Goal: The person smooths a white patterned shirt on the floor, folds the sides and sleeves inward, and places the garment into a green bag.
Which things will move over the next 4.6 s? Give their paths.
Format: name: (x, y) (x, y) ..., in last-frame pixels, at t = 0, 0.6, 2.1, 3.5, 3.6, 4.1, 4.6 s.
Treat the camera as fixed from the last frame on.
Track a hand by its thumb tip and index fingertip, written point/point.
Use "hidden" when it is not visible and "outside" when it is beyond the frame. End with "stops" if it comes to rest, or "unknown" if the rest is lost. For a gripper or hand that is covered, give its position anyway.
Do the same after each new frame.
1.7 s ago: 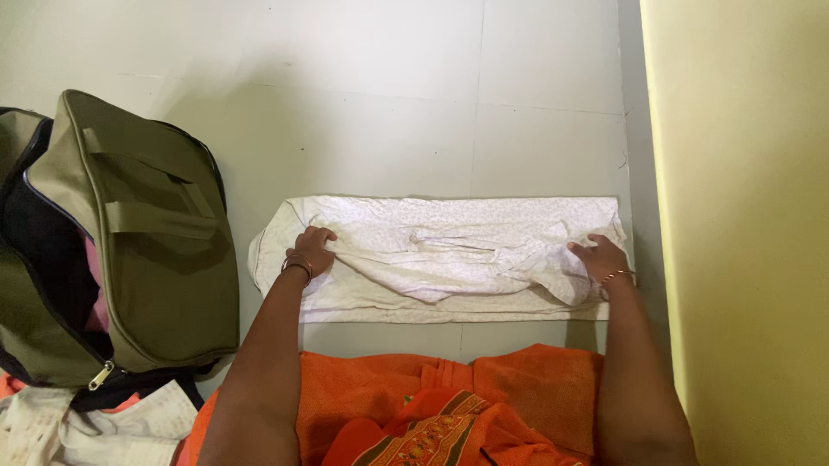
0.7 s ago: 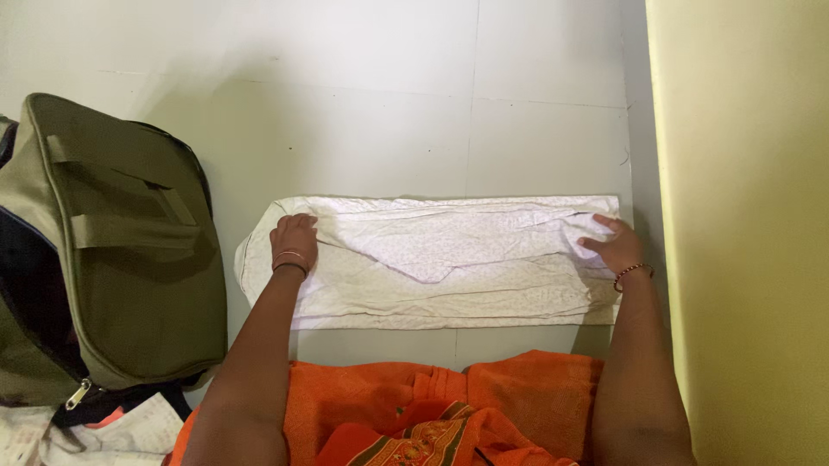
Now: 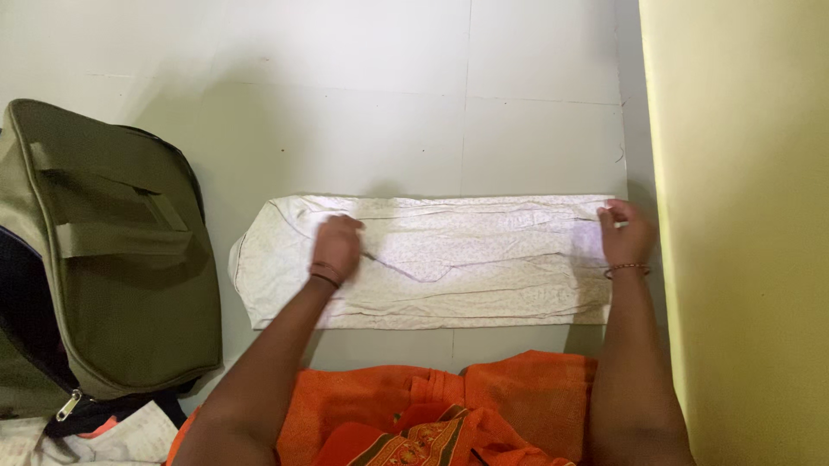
white patterned shirt: (427, 261) (436, 255) (436, 255) (436, 255) (436, 255) (436, 255) (421, 235)
left hand: (353, 233)/(361, 228) (341, 230)/(317, 205) (408, 235)/(391, 207) (421, 247)/(410, 217) (421, 246)/(410, 216) (421, 245)/(412, 215) (412, 229)/(402, 200)
right hand: (595, 213)/(604, 206) (544, 229)/(558, 204) (543, 222)/(567, 196) (482, 233)/(501, 198) (456, 245)/(469, 210) (536, 243)/(555, 213) (508, 257)/(523, 223)

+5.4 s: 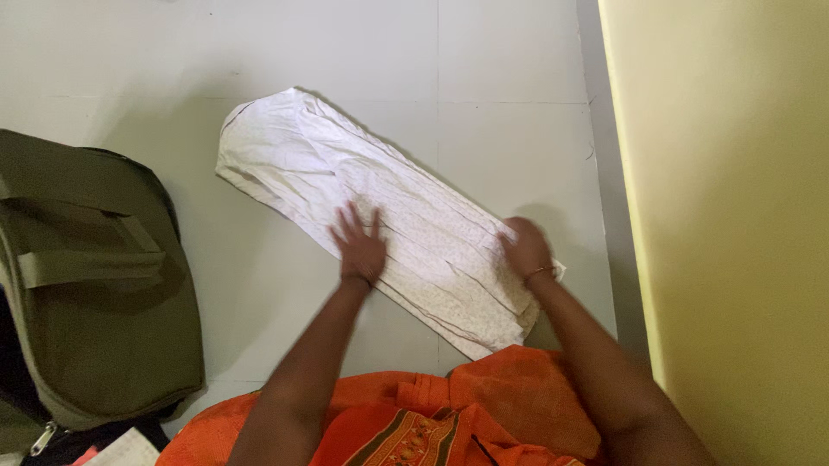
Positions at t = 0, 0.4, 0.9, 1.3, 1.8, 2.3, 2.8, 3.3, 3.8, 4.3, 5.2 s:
white patterned shirt: (391, 220) (387, 216) (384, 218) (384, 212) (369, 232) (362, 232) (381, 236) (377, 236) (375, 234) (381, 202) (380, 204)
left hand: (391, 235)/(380, 203) (469, 361)/(483, 309) (464, 326)/(491, 304) (455, 299)/(476, 278) (406, 314)/(416, 300) (381, 295)/(366, 304) (401, 314)/(385, 320) (368, 292)/(358, 303) (420, 316)/(394, 282) (394, 264)/(385, 239) (389, 250)/(384, 245)
right hand: (498, 237)/(506, 223) (522, 257)/(537, 247) (528, 252)/(537, 237) (537, 248)/(530, 241) (515, 245)/(508, 256) (463, 232)/(466, 224) (483, 287)/(493, 278) (475, 260)/(481, 256) (423, 281)/(422, 247) (420, 254)/(425, 224) (412, 259)/(400, 243)

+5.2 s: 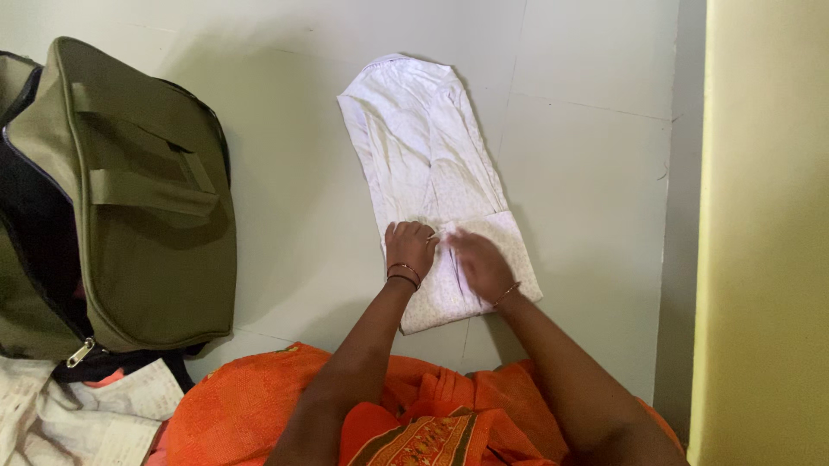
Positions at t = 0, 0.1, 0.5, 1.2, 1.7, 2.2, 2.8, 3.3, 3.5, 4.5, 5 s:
white patterned shirt: (437, 193) (435, 192) (439, 186) (439, 186) (439, 186) (439, 186) (439, 186) (438, 191) (440, 190) (454, 184) (461, 216)
left hand: (435, 240)/(431, 235) (428, 236)/(426, 228) (465, 261)/(448, 231) (461, 254)/(449, 224) (461, 265)/(453, 233) (459, 266)/(452, 230) (463, 262)/(452, 229) (447, 242)/(442, 225) (434, 244)/(428, 222) (424, 243)/(413, 229) (479, 313)/(470, 289)
right hand: (459, 253)/(449, 235) (441, 266)/(435, 241) (439, 275)/(440, 234) (443, 272)/(443, 238) (459, 255)/(464, 220) (465, 258)/(481, 229) (497, 249)/(509, 219) (458, 317)/(459, 304) (480, 303)/(482, 295) (565, 248)/(562, 230) (496, 245)/(503, 223)

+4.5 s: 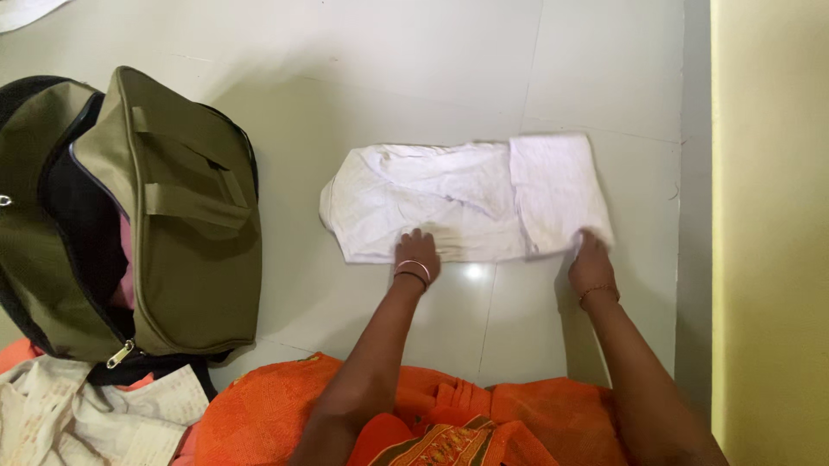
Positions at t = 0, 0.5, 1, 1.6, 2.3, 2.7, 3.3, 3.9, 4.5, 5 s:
white patterned shirt: (469, 199) (476, 231) (487, 209) (503, 223) (506, 239) (503, 328) (493, 293) (489, 288) stops
left hand: (440, 257)/(429, 243) (495, 327)/(486, 303) (425, 237)/(409, 218) (425, 272)/(408, 270) (428, 278)/(410, 257) (422, 369)/(437, 338) (460, 289)/(463, 271) (455, 270)/(451, 255) (445, 252)/(435, 250) (435, 255)/(418, 241)
right hand: (580, 262)/(577, 245) (511, 259)/(518, 237) (543, 210)/(541, 191) (500, 301)/(538, 283) (550, 319)/(566, 289) (603, 409)/(582, 373) (555, 276)/(557, 281) (535, 269)/(553, 275) (551, 266)/(555, 269) (545, 271)/(568, 250)

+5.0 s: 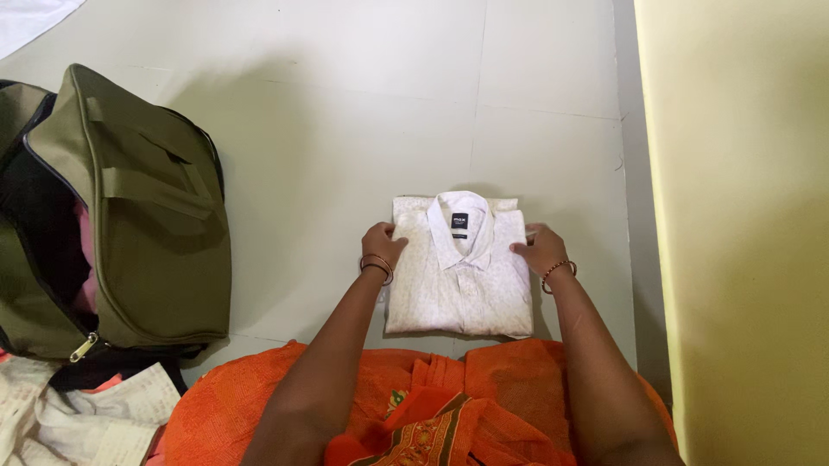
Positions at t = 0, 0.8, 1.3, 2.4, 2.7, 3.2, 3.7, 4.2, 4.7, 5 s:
white patterned shirt: (459, 265) (458, 283) (461, 269) (456, 261) (456, 261) (455, 254) (443, 235) (437, 235) stops
left hand: (407, 241)/(391, 229) (415, 270)/(403, 261) (405, 234)/(387, 222) (424, 237)/(396, 211) (472, 260)/(451, 226) (476, 307)/(485, 277) (460, 294)/(459, 260) (447, 264)/(450, 235) (406, 224)/(396, 199) (420, 236)/(417, 225)
right hand: (511, 249)/(531, 228) (510, 256)/(518, 260) (515, 243)/(534, 216) (465, 250)/(489, 216) (465, 243)/(488, 210) (464, 237)/(486, 201) (431, 260)/(453, 227) (462, 258)/(479, 225) stops

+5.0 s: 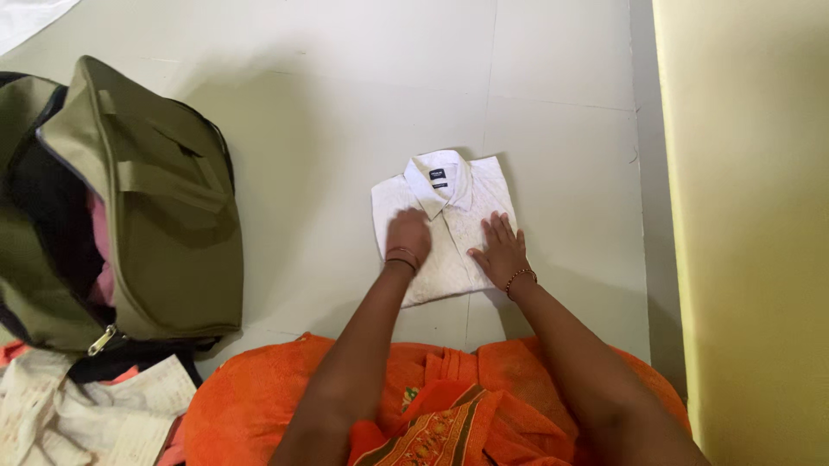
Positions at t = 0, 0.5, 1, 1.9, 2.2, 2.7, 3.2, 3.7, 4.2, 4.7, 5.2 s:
white patterned shirt: (444, 229) (448, 226) (441, 244) (440, 242) (440, 242) (440, 242) (440, 242) (440, 242) (452, 241) (467, 236) (467, 236)
left hand: (430, 229)/(426, 217) (437, 293)/(447, 276) (430, 316)/(438, 292) (466, 360)/(461, 296) (465, 352)/(462, 293) (465, 352)/(462, 293) (476, 343)/(467, 295) (470, 346)/(467, 291) (476, 326)/(472, 282) (468, 357)/(463, 295) (468, 358)/(469, 291)
right hand: (471, 249)/(486, 221) (470, 270)/(477, 271) (451, 317)/(451, 298) (464, 232)/(479, 212) (472, 218)/(490, 191) (489, 200)/(497, 172) (444, 258)/(462, 231) (478, 241)/(500, 210) (492, 237)/(505, 212) (405, 257)/(402, 226) (391, 212)/(391, 182)

